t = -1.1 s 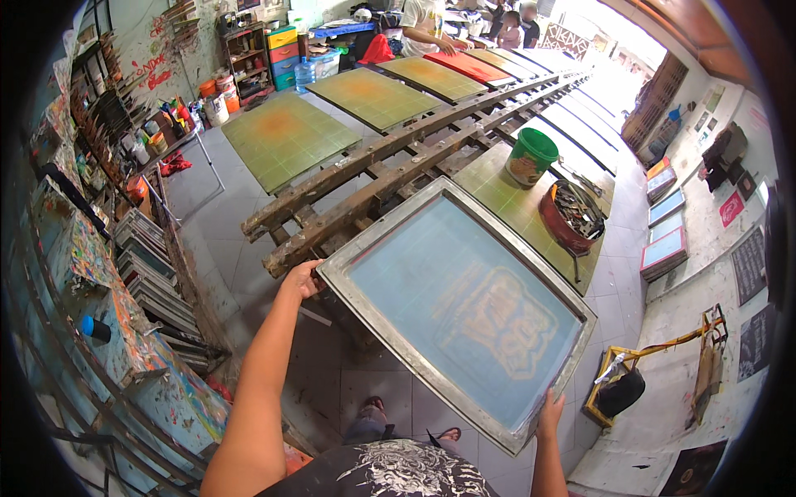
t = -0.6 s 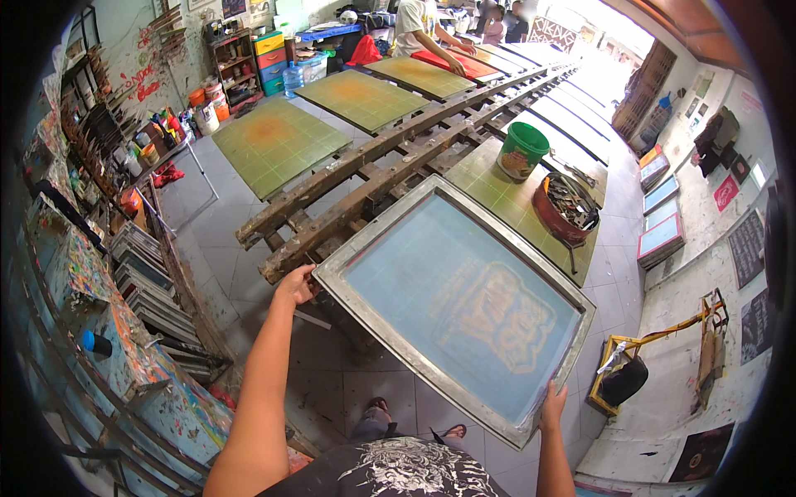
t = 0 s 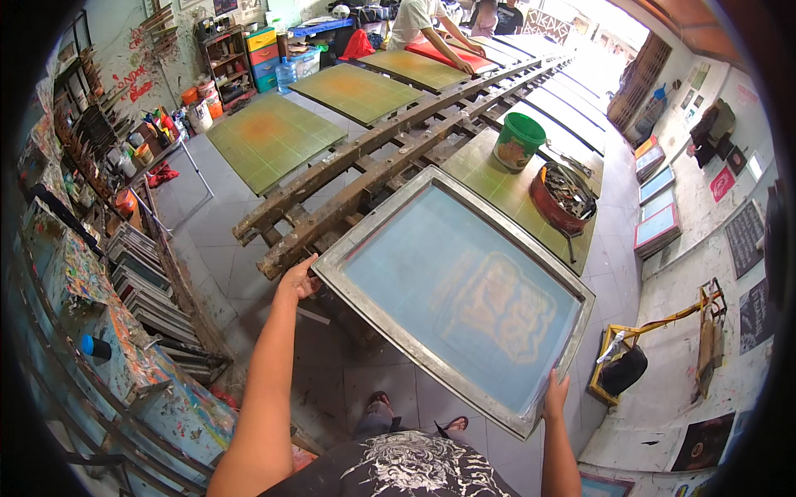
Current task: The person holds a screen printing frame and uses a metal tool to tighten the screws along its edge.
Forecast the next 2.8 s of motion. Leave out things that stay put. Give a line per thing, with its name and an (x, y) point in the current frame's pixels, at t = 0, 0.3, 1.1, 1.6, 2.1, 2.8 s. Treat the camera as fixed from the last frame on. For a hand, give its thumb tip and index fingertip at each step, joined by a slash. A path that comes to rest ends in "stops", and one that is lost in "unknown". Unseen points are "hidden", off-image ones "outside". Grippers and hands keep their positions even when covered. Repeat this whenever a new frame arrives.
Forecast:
left hand: (315, 253)/(318, 264) (317, 249)/(319, 260) (301, 243)/(310, 247) (306, 243)/(312, 248) (307, 251)/(316, 256) (316, 255)/(319, 261)

